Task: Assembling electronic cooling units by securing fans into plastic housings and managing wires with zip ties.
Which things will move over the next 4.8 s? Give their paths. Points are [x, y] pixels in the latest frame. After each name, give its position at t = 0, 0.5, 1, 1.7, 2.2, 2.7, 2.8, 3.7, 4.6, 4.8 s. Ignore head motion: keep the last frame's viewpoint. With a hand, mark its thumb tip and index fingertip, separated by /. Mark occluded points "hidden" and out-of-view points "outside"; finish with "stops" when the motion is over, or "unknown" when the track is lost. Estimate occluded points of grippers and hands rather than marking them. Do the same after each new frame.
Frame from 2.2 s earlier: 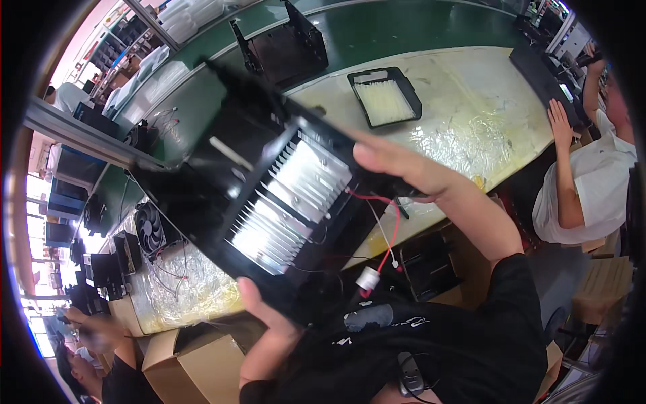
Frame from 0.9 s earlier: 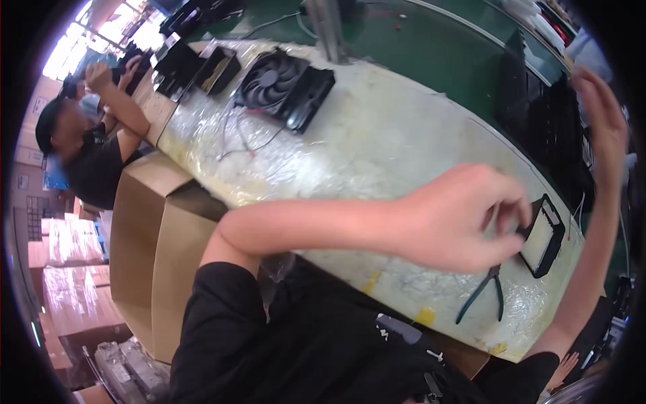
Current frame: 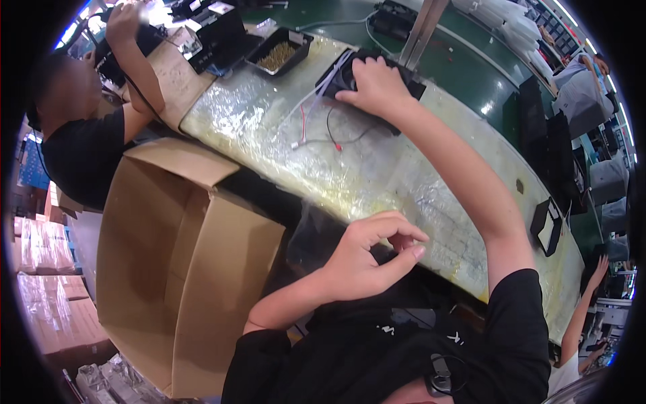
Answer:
black fan and heatsink module: [369, 86] [397, 87] [536, 203] [546, 269] [515, 278] [504, 265] [501, 261] [487, 257] [483, 257] [488, 247]
black plastic housing: [534, 121] [534, 121] [534, 121] [537, 136] [478, 168] [475, 178] [476, 176] [458, 181] [459, 179] [466, 183]
left hand: [414, 250]/[423, 242] [353, 191]/[360, 174] [534, 61]/[511, 55] [540, 120]/[512, 96] [478, 209]/[432, 178] [470, 172]/[435, 145] [470, 181]/[435, 150] [443, 195]/[418, 176] [465, 182]/[435, 161] [464, 163]/[445, 154]
right hand: [342, 99]/[361, 72] [378, 94]/[382, 70] [541, 228]/[539, 196] [550, 309]/[549, 270] [534, 316]/[530, 281] [523, 284]/[508, 258] [522, 283]/[507, 257] [514, 279]/[505, 260] [507, 286]/[498, 262] [500, 280]/[491, 254]

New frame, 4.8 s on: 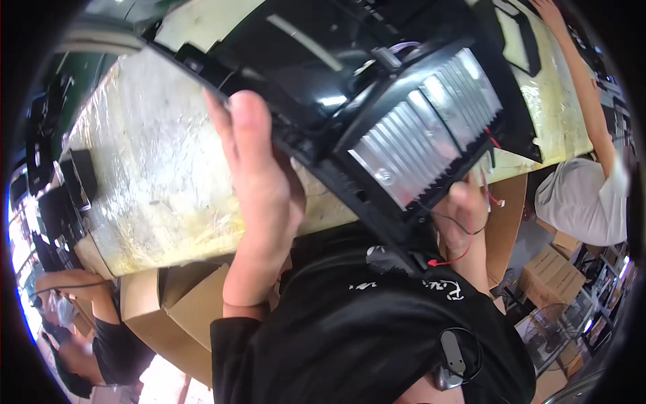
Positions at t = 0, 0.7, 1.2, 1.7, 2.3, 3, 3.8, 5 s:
black fan and heatsink module: [419, 131] [455, 62] hidden hidden hidden hidden hidden hidden
black plastic housing: [313, 71] outside hidden outside stops
black fan and heatsink module: outside outside outside outside hidden [376, 235] [348, 116] [348, 127]
left hand: [241, 100]/[242, 76] [316, 93]/[276, 56] unknown
right hand: [460, 190]/[435, 127] [516, 58]/[471, 8] unknown

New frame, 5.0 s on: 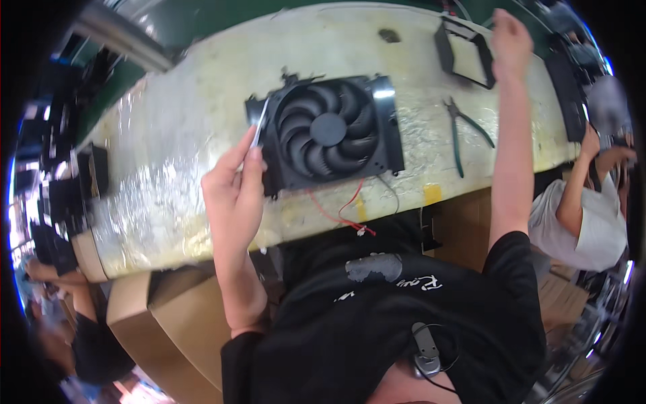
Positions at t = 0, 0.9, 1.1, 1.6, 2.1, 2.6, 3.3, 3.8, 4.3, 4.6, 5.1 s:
white zip tie: hidden [263, 132] [262, 130] [262, 148] [263, 160] [261, 169] [270, 157] [269, 148] [270, 148] [272, 151] [276, 151]
left hand: [256, 154]/[254, 134] [261, 169]/[262, 143] unknown
right hand: [494, 11]/[492, 12] [238, 75]/[243, 81] [236, 83]/[242, 90] [259, 124]/[253, 118] [263, 142]/[285, 141] [261, 144]/[271, 143] [285, 147]/[274, 144] [278, 133]/[260, 130] [273, 136]/[258, 134] [274, 137]/[266, 140] [282, 140]/[279, 137]

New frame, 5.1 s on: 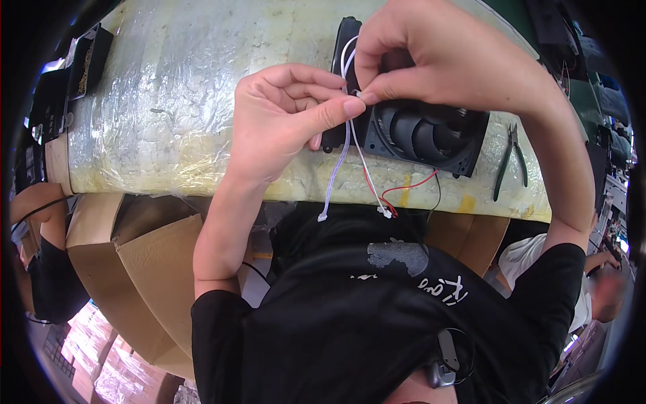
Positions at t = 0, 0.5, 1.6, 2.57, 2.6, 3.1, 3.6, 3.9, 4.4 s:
white zip tie: [357, 95] [362, 117] [353, 111] [343, 94] [343, 95] [336, 98] [338, 98] [337, 92] [359, 131]
green-handled cutters: [512, 154] [512, 154] [512, 154] [540, 185] [538, 184] [353, 121] [355, 113] [362, 121] [383, 155]
left hand: [354, 99]/[344, 83] [354, 125]/[355, 118] [341, 115]/[346, 104] [331, 95]/[330, 91] [332, 95]/[332, 91] [331, 92]/[329, 92] [330, 94]/[327, 90] [329, 76]/[330, 78] [355, 122]/[351, 117]
right hand: [381, 88]/[371, 82] [386, 117]/[388, 106] [530, 138]/[550, 122] [548, 170]/[531, 142] [559, 170]/[534, 132] [445, 116]/[368, 69] [423, 125]/[373, 71] [412, 133]/[399, 87] [426, 166]/[418, 117]

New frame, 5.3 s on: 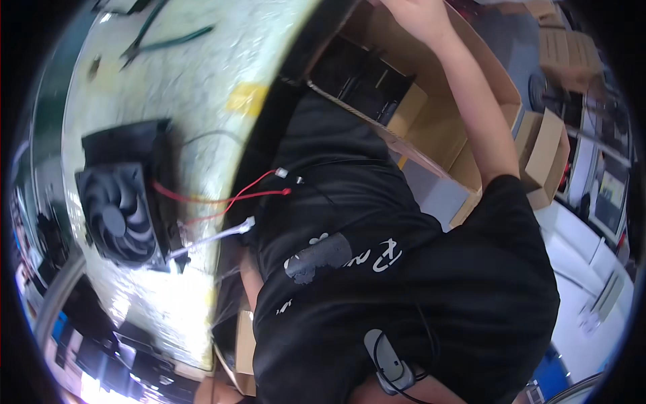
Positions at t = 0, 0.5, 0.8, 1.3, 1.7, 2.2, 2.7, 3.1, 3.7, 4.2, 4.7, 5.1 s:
black fan and heatsink module: [126, 200] [126, 200] [126, 200] [126, 200] [126, 200] [126, 200] [126, 200] [118, 192] outside [145, 247] [139, 234] [143, 221]
black plastic housing: [358, 81] [358, 81] [375, 73] [382, 99] [410, 86] [529, 234] [136, 324] [133, 335] [116, 281] [118, 302] [116, 293] [119, 283]
left hand: [239, 225]/[233, 222] [237, 242]/[237, 241] [249, 264]/[248, 263] [290, 305]/[286, 296] [289, 285]/[286, 257] [547, 160]/[371, 30] outside outside [127, 317]/[127, 291] [142, 311]/[145, 281] [156, 313]/[156, 273] [156, 316]/[156, 275]
right hand: outside [354, 100]/[354, 103] [358, 92]/[354, 94] [358, 86]/[357, 93] [427, 75]/[423, 78] [500, 203]/[516, 211] [427, 267]/[421, 231] [143, 161]/[100, 197] [374, 30]/outside [107, 165]/[118, 177] [129, 175]/[139, 174] [151, 168]/[151, 163]

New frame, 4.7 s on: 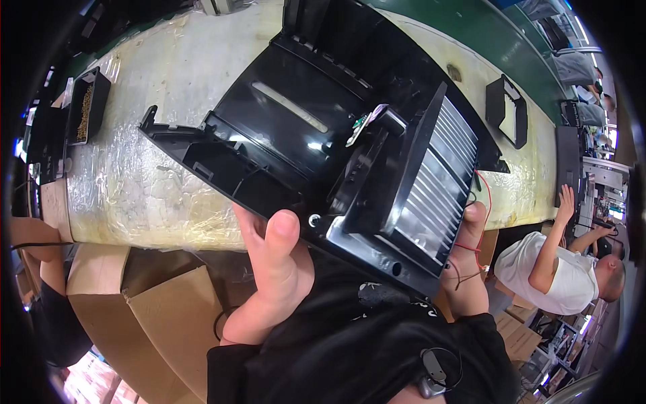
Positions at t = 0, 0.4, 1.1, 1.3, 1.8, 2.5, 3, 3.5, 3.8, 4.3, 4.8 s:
black fan and heatsink module: [409, 192] [404, 185] [390, 183] [379, 172] [562, 123] [476, 3] [592, 83] [592, 83] hidden hidden hidden
black plastic housing: [298, 126] [299, 126] [291, 132] [271, 122] [382, 15] [457, 14] [489, 16] [489, 16] [489, 16] [489, 16] hidden
black fan and heatsink module: outside outside outside outside outside outside outside outside hidden [479, 343] [494, 270]
left hand: [283, 212]/[263, 166] [282, 215]/[264, 168] [269, 211]/[262, 174] [289, 224]/[302, 177] [375, 6]/[382, 1] outside outside outside unknown
right hand: [472, 204]/[425, 169] [457, 206]/[420, 171] [468, 280]/[458, 247] [523, 171]/[508, 151] [559, 70]/[513, 49] [521, 26]/[508, 25] [532, 44]/[529, 33] [545, 65]/[541, 45] unknown

